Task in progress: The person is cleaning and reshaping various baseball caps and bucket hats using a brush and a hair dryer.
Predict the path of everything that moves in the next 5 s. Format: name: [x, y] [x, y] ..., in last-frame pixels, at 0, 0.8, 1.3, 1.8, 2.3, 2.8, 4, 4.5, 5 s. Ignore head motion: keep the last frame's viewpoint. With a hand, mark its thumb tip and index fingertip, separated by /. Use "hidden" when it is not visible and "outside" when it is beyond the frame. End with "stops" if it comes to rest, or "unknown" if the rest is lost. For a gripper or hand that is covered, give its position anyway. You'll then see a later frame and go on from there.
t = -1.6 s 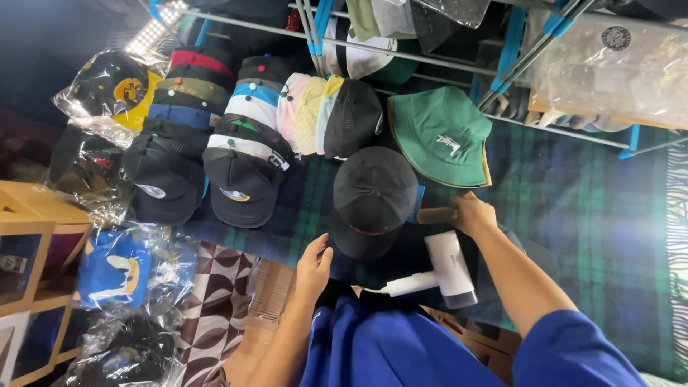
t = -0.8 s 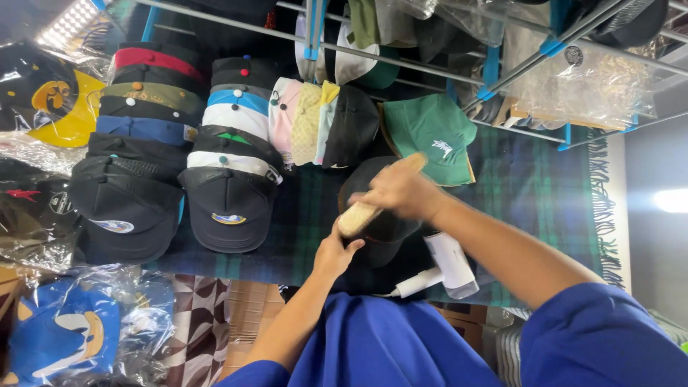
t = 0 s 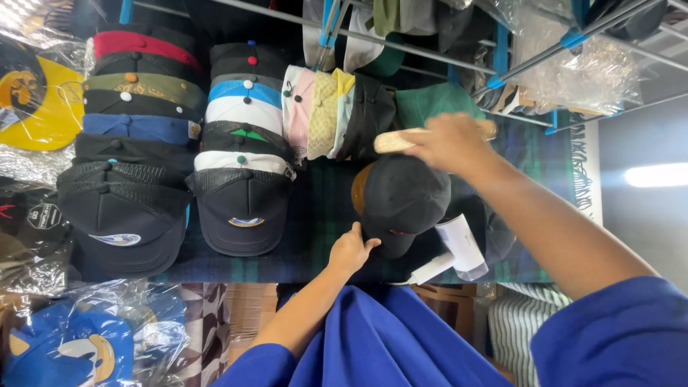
wooden brush: [425, 138] [395, 177] [426, 249] [441, 158] [419, 260] [400, 269] [362, 242] [449, 288] [473, 206]
black cap with orange logo: [403, 204] [394, 211] [393, 198] [383, 199] [378, 198] [384, 197] [390, 200] [389, 202] [383, 202]
left hand: [379, 240]/[360, 234] [376, 240]/[357, 233] [377, 238]/[356, 232] [372, 241]/[350, 232] [365, 240]/[348, 235] [368, 242]/[353, 241] [345, 226]/[357, 242] [341, 214]/[351, 221] [341, 204]/[348, 206]
right hand: [408, 150]/[405, 140] [391, 189]/[387, 176] [433, 257]/[424, 267] [449, 172]/[450, 148] [430, 273]/[429, 252] [399, 287]/[414, 266] [367, 261]/[363, 252] [442, 305]/[457, 287] [481, 218]/[484, 208]

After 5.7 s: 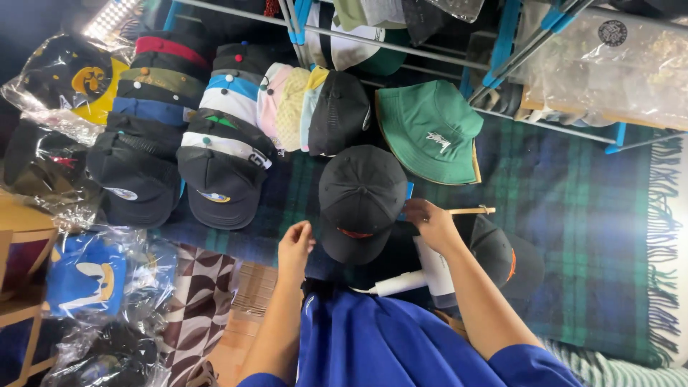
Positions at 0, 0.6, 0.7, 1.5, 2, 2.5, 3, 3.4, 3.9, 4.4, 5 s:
black cap with orange logo: [361, 202] [359, 202] [360, 201] [357, 237] [360, 226] [366, 225] [365, 226] [361, 231] [298, 220] [228, 221] [215, 198]
left hand: [308, 224]/[308, 224] [318, 193]/[317, 174] [318, 195]/[315, 168] [320, 206]/[325, 197] [320, 195]/[323, 196] [321, 194]/[327, 207] [322, 193]/[328, 209] [314, 193]/[329, 200] [230, 187]/[256, 202] [190, 213]/[188, 208] [199, 212]/[194, 203]
right hand: [412, 217]/[405, 203] [399, 213]/[412, 183] [404, 208]/[419, 178] [415, 224]/[411, 225] [409, 211]/[405, 211] [414, 209]/[410, 208] [414, 209]/[400, 209] [426, 217]/[401, 212] [342, 199]/[331, 194] [261, 201]/[260, 214] [226, 203]/[251, 189]

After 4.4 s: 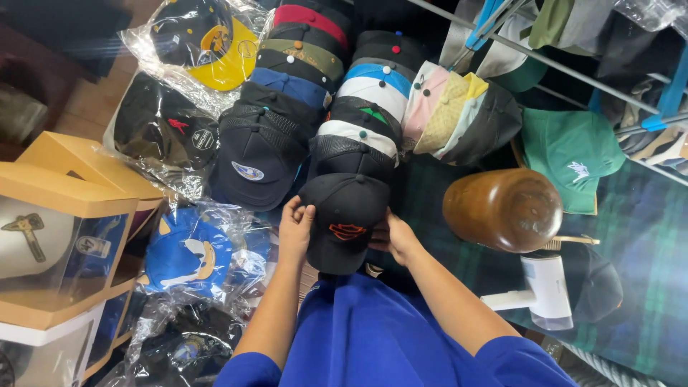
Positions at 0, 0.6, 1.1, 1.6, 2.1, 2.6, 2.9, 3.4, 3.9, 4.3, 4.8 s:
black cap with orange logo: [344, 218] [342, 195] [349, 189] stops
black cap with orange logo: [598, 287] [598, 287] [598, 287] [598, 287] [596, 293] [555, 283] [528, 257] [516, 253] [510, 221] [487, 225] [499, 221]
left hand: [310, 206]/[299, 198] [320, 205]/[307, 194] [318, 190]/[312, 176] [550, 280]/[560, 278] [626, 300]/[594, 269] [603, 276]/[607, 284] [587, 263]/[584, 262] [570, 254]/[561, 241] [524, 180]/[520, 166] [528, 175]/[527, 170] [542, 168]/[537, 163]
right hand: [385, 204]/[373, 215] [369, 205]/[380, 191] [430, 218]/[420, 210] [615, 296]/[604, 282] [614, 324]/[615, 319] [610, 302]/[599, 291] [585, 273]/[579, 269] [589, 272]/[585, 264] [540, 286]/[540, 281] [478, 282]/[483, 277] [490, 275]/[514, 278]

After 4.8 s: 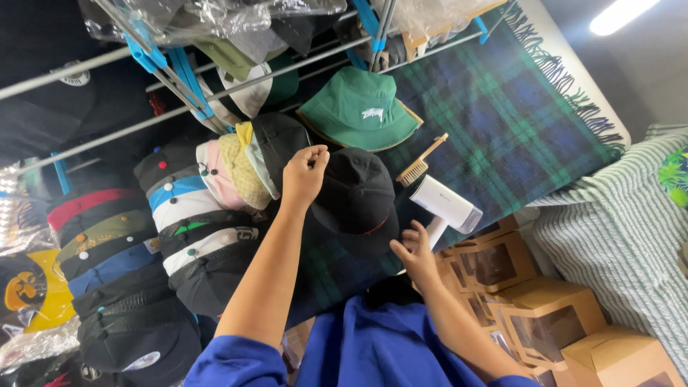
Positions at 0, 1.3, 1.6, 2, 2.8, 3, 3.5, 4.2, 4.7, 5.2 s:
wooden brush: [421, 160] [418, 158] [417, 158] [438, 145] [357, 151] [352, 208] [328, 241] [307, 219] [369, 140] [379, 145]
left hand: [325, 153]/[324, 149] [335, 234]/[316, 220] [392, 221]/[316, 219] [393, 219]/[324, 225] [376, 236]/[329, 224] [375, 239]/[329, 226] [375, 235]/[349, 241] [370, 241]/[334, 228] stops
right hand: [391, 241]/[412, 222] [431, 171]/[414, 155] [427, 163]/[420, 155] [448, 155]/[442, 154] [377, 150]/[363, 154] [353, 209]/[347, 201] [327, 242]/[334, 230] [311, 220]/[315, 211] [384, 146]/[380, 147] [387, 153]/[381, 152]

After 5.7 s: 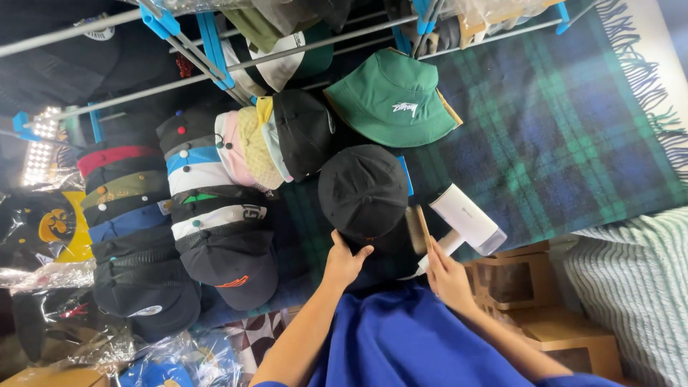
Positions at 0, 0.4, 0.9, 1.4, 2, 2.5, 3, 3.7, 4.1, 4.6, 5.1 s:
wooden brush: [425, 239] [412, 171] [407, 264] [387, 265] [396, 177] [308, 222] [386, 143] [417, 167] [435, 197] [462, 203] [420, 255]
black cap with orange logo: [363, 197] [363, 202] [355, 205] [357, 214] [357, 214] [357, 214] [357, 214] [380, 202] [381, 198] [387, 200] [374, 199]
left hand: [370, 246]/[343, 232] [371, 248]/[347, 239] [363, 248]/[353, 237] [315, 235]/[356, 241] [352, 249]/[355, 248] [353, 246]/[355, 248] [350, 250]/[352, 248] [395, 239]/[391, 237] [395, 234]/[392, 238] [397, 235]/[400, 234] [391, 241]/[395, 238]
right hand: [433, 255]/[431, 242] [419, 183]/[420, 172] [414, 279]/[412, 267] [396, 274]/[406, 270] [408, 192]/[406, 175] [328, 218]/[333, 219] [407, 161]/[400, 146] [422, 179]/[418, 162] [438, 215]/[431, 192] [469, 217]/[459, 193] [431, 278]/[426, 252]

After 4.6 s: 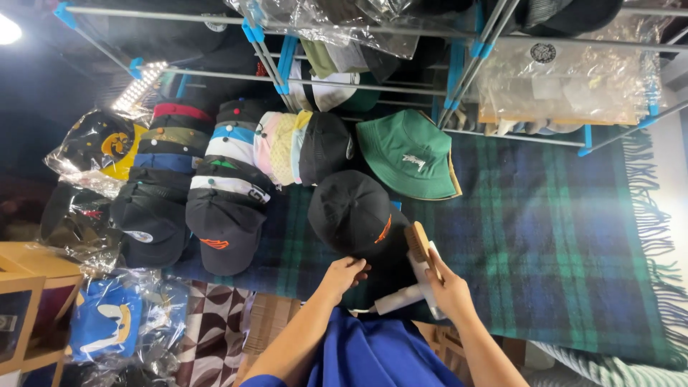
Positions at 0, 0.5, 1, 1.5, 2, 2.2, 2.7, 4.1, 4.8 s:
wooden brush: [426, 253] [376, 287] [401, 204] [352, 284] [448, 264] [462, 246] [469, 232] [466, 238] [466, 238]
white handheld steamer dryer: [425, 288] [425, 288] [425, 288] [425, 288] [425, 288] [425, 288] [425, 288] [425, 288] [438, 266]
left hand: [363, 262]/[368, 263] [357, 266]/[362, 265] [359, 257]/[359, 267] [345, 257]/[342, 268] [350, 262]/[347, 264] [350, 255]/[346, 263] [308, 224]/[306, 219] [336, 174]/[330, 168] [409, 298]/[413, 275]
right hand: [430, 271]/[432, 248] [377, 314]/[382, 288] [398, 221]/[407, 200] [354, 306]/[357, 283] [449, 277]/[452, 275] [462, 258]/[460, 256] [459, 245]/[464, 227] [366, 240]/[383, 181] [431, 272]/[440, 229]

